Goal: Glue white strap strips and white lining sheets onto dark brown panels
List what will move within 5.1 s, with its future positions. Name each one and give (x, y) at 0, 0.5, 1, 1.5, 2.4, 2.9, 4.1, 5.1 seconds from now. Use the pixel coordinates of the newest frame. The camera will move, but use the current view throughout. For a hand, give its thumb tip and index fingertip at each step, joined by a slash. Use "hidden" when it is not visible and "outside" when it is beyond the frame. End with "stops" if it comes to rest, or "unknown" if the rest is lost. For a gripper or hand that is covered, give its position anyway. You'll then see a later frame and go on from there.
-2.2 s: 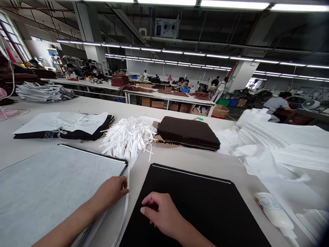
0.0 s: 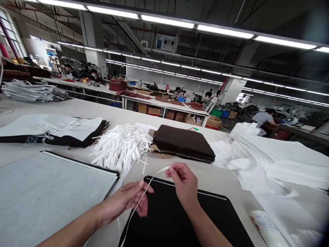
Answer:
white strap strip: (139, 202) (188, 214) (185, 228) (157, 186) (152, 181) (152, 179) (173, 185) (174, 185)
white strap strip: hidden (134, 231) (143, 216) stops
left hand: (143, 181)/(150, 191) (149, 208)/(146, 212) (159, 198)/(155, 203) (151, 182)/(148, 187) (144, 179)/(142, 184) (149, 197)/(152, 184) (150, 195)/(152, 182) (157, 192)/(159, 181)
right hand: (172, 169)/(171, 168) (245, 222)/(242, 215) (212, 206)/(206, 200) (156, 188)/(155, 194) (155, 181)/(156, 185) (154, 178)/(155, 182) (178, 183)/(177, 186) (177, 185)/(178, 186)

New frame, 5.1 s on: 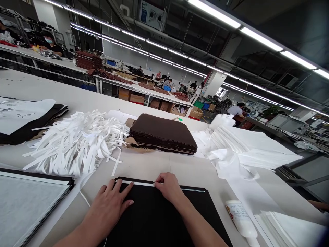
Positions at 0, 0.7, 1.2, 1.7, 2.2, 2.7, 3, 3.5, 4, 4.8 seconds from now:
white strap strip: (152, 185) (159, 185) (155, 184) (154, 185) (159, 186) (157, 185) (157, 185) (159, 185) (159, 185) (165, 189)
left hand: (129, 197)/(133, 182) (156, 209)/(157, 188) (161, 202)/(162, 186) (183, 215)/(182, 194) (186, 209)/(183, 191) (188, 205)/(187, 189) (188, 205)/(186, 190) (187, 204)/(186, 190) (207, 216)/(202, 194) (132, 208)/(132, 188)
right hand: (156, 184)/(156, 185) (185, 184)/(183, 186) (187, 187)/(186, 189) (187, 187)/(186, 188) (205, 188)/(203, 190) (204, 188)/(203, 190) (213, 193)/(207, 188) (212, 199)/(205, 190) (211, 198)/(205, 190) (211, 196)/(206, 191)

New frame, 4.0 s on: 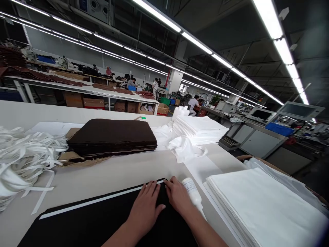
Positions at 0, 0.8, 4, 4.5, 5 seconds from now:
white strap strip: (108, 197) (117, 197) stops
white glue bottle: (192, 192) (192, 192) (47, 193) (26, 224) outside
left hand: (163, 204)/(159, 185) (64, 243)/(68, 216) unknown
right hand: (168, 185)/(164, 180) (168, 184)/(165, 180) (54, 183)/(82, 169) (33, 213)/(72, 189) outside

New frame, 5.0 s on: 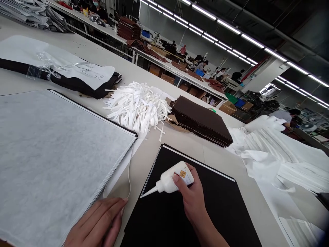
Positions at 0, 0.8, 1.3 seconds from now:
white glue bottle: (175, 178) (186, 217) outside
right hand: (175, 174)/(181, 165) (190, 225)/(194, 190) outside/(176, 228)

